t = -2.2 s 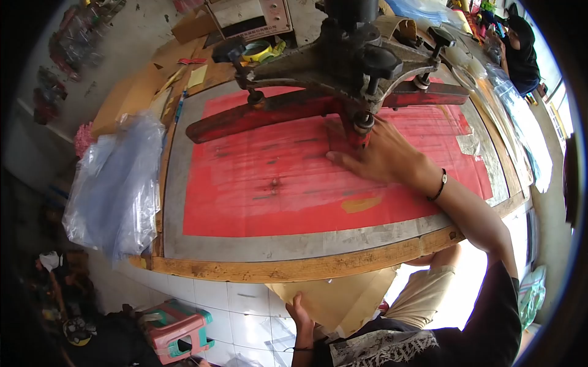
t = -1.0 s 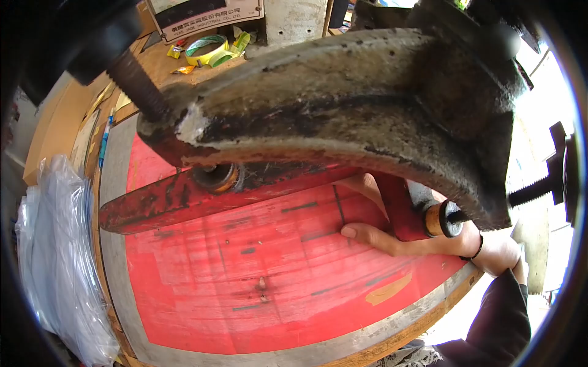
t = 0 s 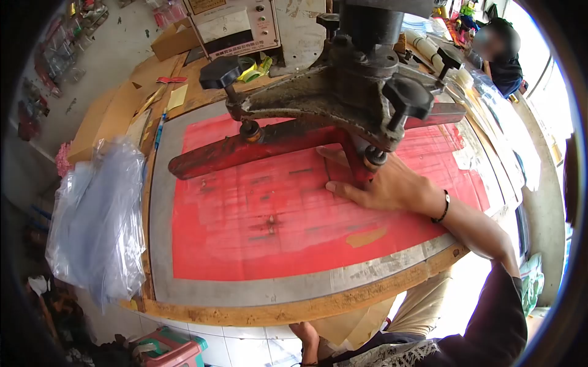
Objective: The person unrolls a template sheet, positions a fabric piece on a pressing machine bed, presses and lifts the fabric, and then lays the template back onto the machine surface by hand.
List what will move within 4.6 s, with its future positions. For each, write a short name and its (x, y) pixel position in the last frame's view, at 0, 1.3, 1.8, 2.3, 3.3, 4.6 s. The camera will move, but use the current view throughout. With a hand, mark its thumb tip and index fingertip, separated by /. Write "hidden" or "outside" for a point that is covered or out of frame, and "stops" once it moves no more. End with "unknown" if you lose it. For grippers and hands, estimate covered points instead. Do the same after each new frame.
red fabric sheet: (326, 195) (361, 195) (363, 192) (366, 215) (388, 231) (336, 251)
tan paper template sheet: (354, 326) (381, 311) (398, 319) (395, 324) (405, 329) (359, 329)
left hand: (298, 311)/(296, 309) (302, 308)/(298, 304) (308, 307)/(307, 302) (306, 307)/(306, 301) (309, 307)/(308, 301) (306, 309)/(301, 304)
right hand: (336, 189)/(327, 152) (338, 206)/(330, 154) (334, 207)/(327, 156) (338, 233)/(330, 178) (359, 280)/(348, 229) (352, 252)/(338, 235)

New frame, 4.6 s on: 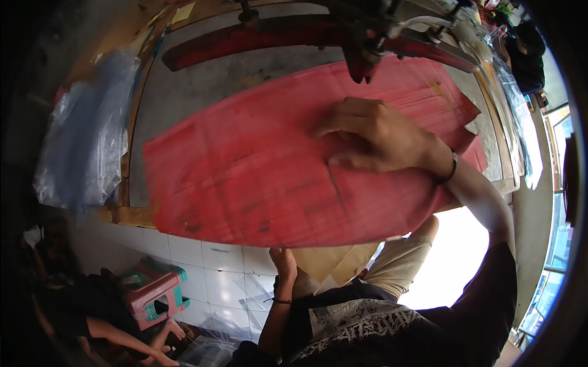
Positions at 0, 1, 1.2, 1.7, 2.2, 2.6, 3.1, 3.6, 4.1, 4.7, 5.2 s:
red fabric sheet: (322, 151) (318, 139) (322, 150) (383, 264) (369, 239) (367, 219) (348, 268) (325, 289) (199, 355) (157, 366) (157, 366)
tan paper template sheet: (335, 260) (333, 274) (332, 259) (324, 271) (308, 299) (313, 266) stops
left hand: (284, 238)/(280, 232) (290, 249)/(283, 243) (284, 237)/(284, 233) (273, 266)/(276, 255) (255, 299)/(257, 284) (248, 298)/(244, 286) (253, 317)/(268, 263) (217, 307)/(215, 277) (164, 351)/(150, 333) outside outside
right hand: (340, 158)/(326, 135) (347, 165)/(334, 149) (348, 169)/(338, 150) (426, 317)/(426, 317) (332, 247)/(331, 192) (326, 232)/(306, 212) (293, 283)/(269, 276) (287, 312)/(273, 292) (282, 312)/(260, 312) (364, 195)/(354, 177) (363, 201)/(356, 178)

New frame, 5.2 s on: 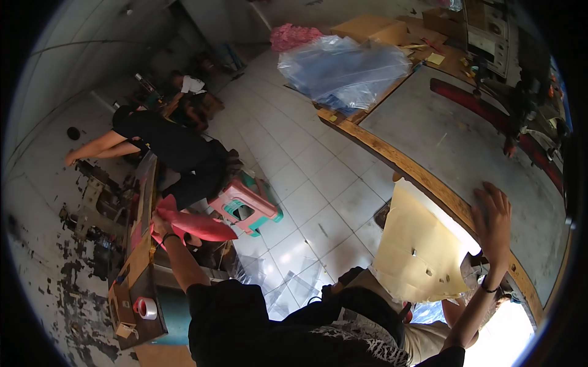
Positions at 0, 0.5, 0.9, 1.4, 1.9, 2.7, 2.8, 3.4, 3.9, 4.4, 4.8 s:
red fabric sheet: (195, 223) (191, 228) (201, 232) (203, 235) (215, 171) (422, 221) (420, 219) (437, 212) (433, 222) (446, 225) (447, 229)
left hand: (153, 208)/(155, 209) (162, 216)/(163, 219) (168, 217)/(169, 220) (170, 214)/(173, 219) (202, 166)/(197, 160) (385, 222)/(359, 165) (386, 223)/(358, 166) (407, 235)/(374, 173) (411, 243)/(411, 207) (422, 239)/(415, 196) (415, 239)/(411, 196)

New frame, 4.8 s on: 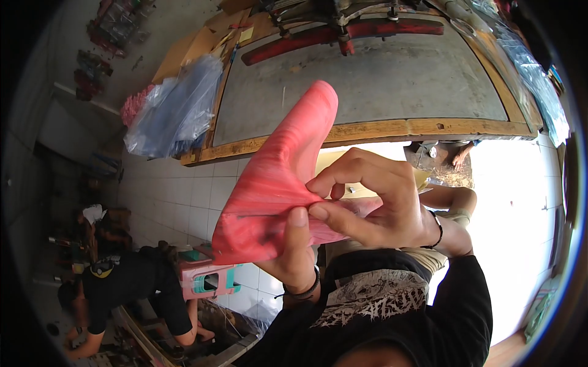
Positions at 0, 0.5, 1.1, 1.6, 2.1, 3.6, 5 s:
red fabric sheet: (280, 188) (298, 186) (312, 179) (304, 181) (264, 156) (419, 221) (382, 179)
left hand: (287, 211)/(253, 180) (312, 200)/(281, 182) (321, 188)/(281, 167) (299, 214)/(264, 172) (249, 263)/(225, 211) (342, 212)/(333, 172) (242, 190)/(236, 182)
right hand: (318, 211)/(318, 188) (335, 204)/(338, 189) (352, 181)/(341, 175) (357, 145)/(368, 97) (391, 104)/(388, 94) (371, 186)/(371, 175) (540, 127)/(542, 127)

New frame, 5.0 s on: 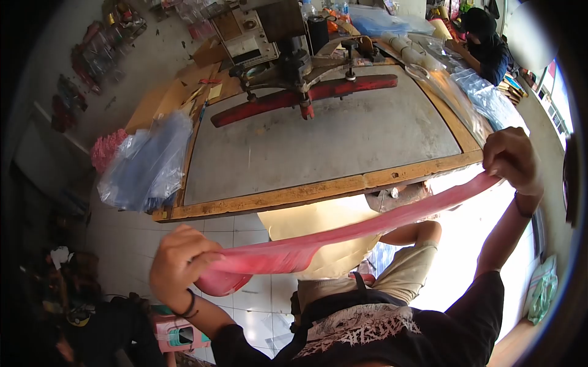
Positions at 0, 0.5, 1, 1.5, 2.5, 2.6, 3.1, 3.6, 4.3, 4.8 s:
red fabric sheet: (340, 237) (321, 169) (320, 169) (313, 162) (319, 147) (320, 147) (320, 149) (319, 149) (315, 147) (312, 147)
left hand: (220, 251)/(214, 244) (264, 155)/(266, 137) (280, 171)/(279, 144) (273, 158)/(257, 134) (271, 122)/(255, 114) (271, 124)/(254, 116) (269, 121)/(254, 117) (275, 125)/(262, 111) (271, 133)/(258, 113) (267, 136)/(254, 114)
right hand: (485, 160)/(488, 158) (403, 127)/(401, 116) (387, 137)/(382, 117) (385, 139)/(384, 118) (378, 100)/(378, 88) (379, 100)/(379, 88) (380, 96)/(384, 89) (385, 96)/(385, 89) (388, 110)/(380, 98) (386, 105)/(378, 93)

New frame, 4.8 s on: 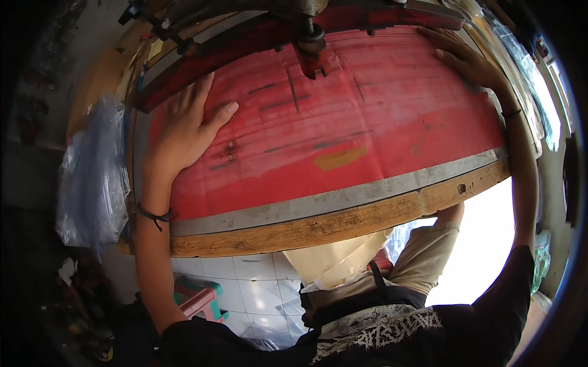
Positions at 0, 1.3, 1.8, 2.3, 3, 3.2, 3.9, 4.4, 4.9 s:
red fabric sheet: (317, 119) (318, 112) (318, 117) (322, 101) (329, 96) (331, 98) (337, 98) (322, 107) (321, 112)
left hand: (232, 110)/(206, 72) (220, 112)/(195, 79) (221, 119)/(197, 83) (216, 107)/(196, 75) (212, 105)/(200, 73) (213, 106)/(200, 75) (208, 108)/(195, 79) (207, 143)/(184, 91) (187, 175)/(170, 108)
right hand: (438, 53)/(421, 31) (432, 49)/(417, 26) (443, 55)/(427, 30) (450, 60)/(443, 34) (461, 50)/(458, 47) (463, 49)/(459, 44) (472, 55)/(467, 46) (471, 61)/(468, 53) (467, 53)/(464, 46)

